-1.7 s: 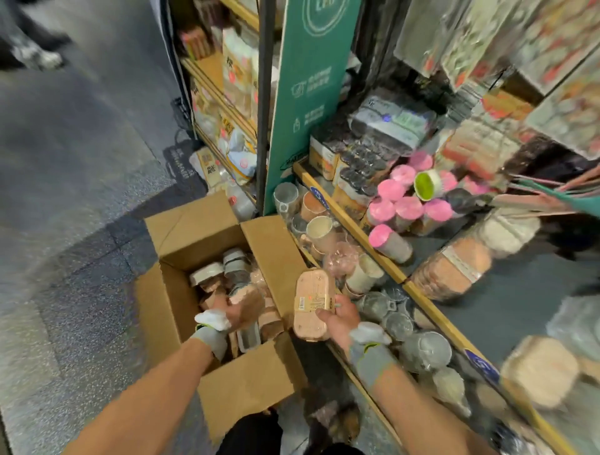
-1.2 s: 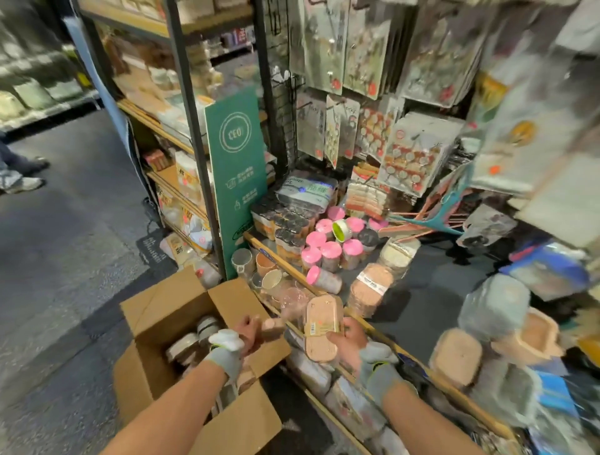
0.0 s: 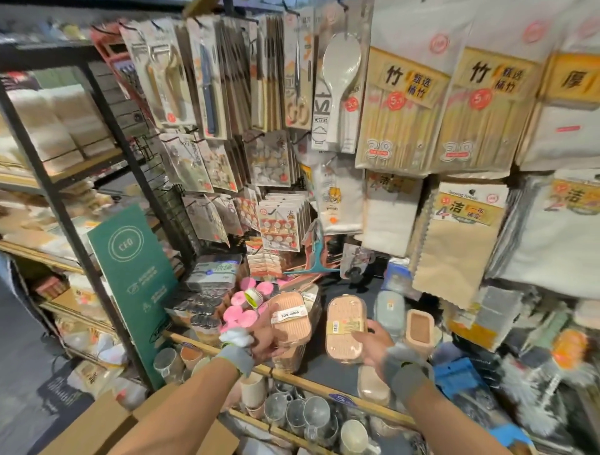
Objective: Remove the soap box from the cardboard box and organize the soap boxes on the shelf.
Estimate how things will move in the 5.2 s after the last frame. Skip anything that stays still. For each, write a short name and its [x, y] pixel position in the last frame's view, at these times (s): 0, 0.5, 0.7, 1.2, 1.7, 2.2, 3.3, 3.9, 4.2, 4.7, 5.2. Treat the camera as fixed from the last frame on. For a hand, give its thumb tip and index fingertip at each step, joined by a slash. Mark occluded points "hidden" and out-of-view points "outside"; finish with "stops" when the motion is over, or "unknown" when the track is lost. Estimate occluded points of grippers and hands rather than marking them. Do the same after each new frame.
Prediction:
pink soap box with ribbed lid: [346, 328] [350, 319] [348, 313] [361, 313] [342, 328] [316, 335] [308, 325] [278, 338] [275, 349] [283, 368] [276, 361]
pink soap box with ribbed lid: [290, 318] [301, 311] [301, 308] [302, 308] [282, 323] [292, 338] [290, 330] [293, 324] [288, 330] [292, 354] [284, 348]
left hand: [280, 332]/[281, 308] [289, 333]/[297, 317] [288, 328]/[297, 314] [293, 320]/[300, 311] [279, 329]/[281, 321] [290, 351]/[289, 350] [290, 341]/[289, 327] [273, 326]/[283, 325] [284, 325]/[287, 323] [283, 352]/[286, 355] [279, 350]/[282, 349]
right hand: [348, 333]/[354, 325] [353, 323]/[356, 315] [356, 319]/[356, 309] [362, 311]/[367, 307] [351, 329]/[348, 324] [316, 338]/[317, 334] [316, 310]/[298, 318] [300, 331]/[299, 323] [300, 333]/[297, 326] [305, 358]/[305, 357] [293, 354]/[296, 348]

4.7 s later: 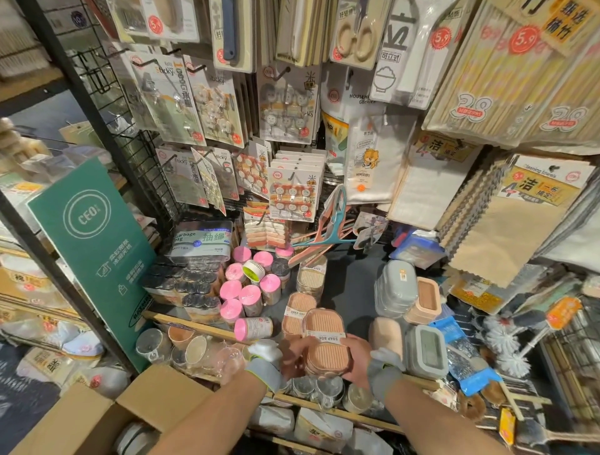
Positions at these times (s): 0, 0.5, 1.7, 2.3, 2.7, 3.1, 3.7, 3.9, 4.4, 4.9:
pink soap box with ribbed lid: [317, 356] [309, 350] [310, 337] [302, 336] [301, 325] hidden hidden hidden hidden hidden
pink soap box with ribbed lid: [325, 341] [315, 335] [314, 320] [308, 320] [308, 310] [307, 307] [301, 307] stops
left hand: [320, 342]/[321, 344] [316, 341]/[311, 335] [303, 314]/[297, 314] [301, 309]/[302, 304] [299, 303]/[291, 306] [299, 301]/[300, 300] [300, 301]/[298, 297] [293, 311]/[295, 297] [289, 311]/[293, 306] [290, 309]/[294, 304]
right hand: [339, 343]/[336, 341] [328, 342]/[327, 334] [332, 333]/[333, 324] [322, 330]/[318, 323] [316, 327]/[318, 314] [313, 323]/[316, 314] [306, 320]/[307, 312] [307, 321]/[306, 314] [305, 318]/[301, 311] [308, 317]/[306, 310]

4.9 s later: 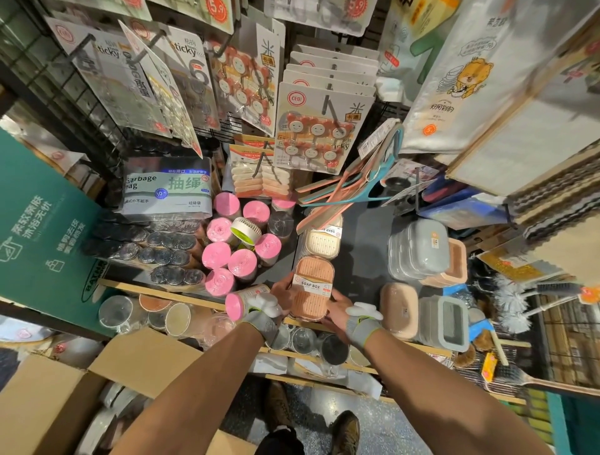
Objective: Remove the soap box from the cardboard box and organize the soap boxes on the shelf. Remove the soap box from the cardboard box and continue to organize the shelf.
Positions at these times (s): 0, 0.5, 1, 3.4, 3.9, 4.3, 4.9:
right hand: [323, 299]/[318, 286] [342, 318]/[340, 323] [345, 385]/[337, 373] [186, 436]/[179, 441] [187, 437]/[181, 442] [189, 432]/[183, 439] [190, 430]/[185, 436]

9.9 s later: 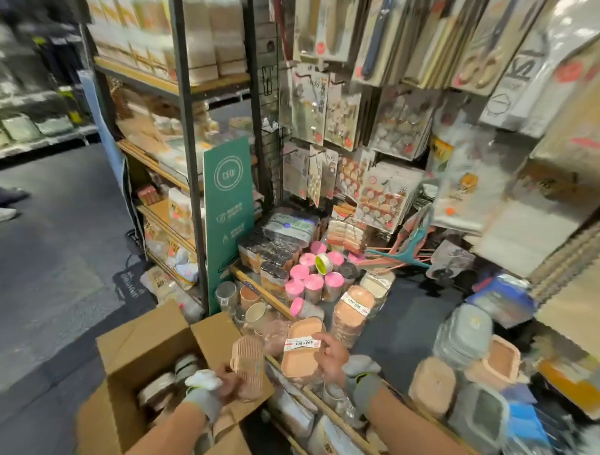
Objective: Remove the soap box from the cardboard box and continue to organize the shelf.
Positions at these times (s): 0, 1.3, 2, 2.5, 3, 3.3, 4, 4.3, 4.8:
pink soap box with perforated top: [303, 348] [408, 355] [402, 325] [387, 308] [377, 304] [369, 303] [355, 315] [354, 311] [346, 306]
pink soap box with perforated top: [247, 366] [375, 330] [383, 311] [368, 294] [344, 278] [325, 278] [336, 288] [340, 285] [349, 285]
left hand: [239, 375]/[232, 374] [371, 338]/[364, 329] [385, 325]/[379, 305] [354, 301]/[349, 306] [327, 275]/[330, 267] [319, 255]/[319, 257] [332, 253]/[329, 269] [327, 260]/[332, 267] [336, 266]/[334, 277]
right hand: [319, 357]/[309, 342] [412, 372]/[418, 360] [394, 337]/[396, 313] [384, 320]/[385, 296] [389, 313]/[387, 295] [379, 302]/[376, 292] [365, 284]/[346, 289] [370, 281]/[358, 283] [375, 294]/[372, 288]

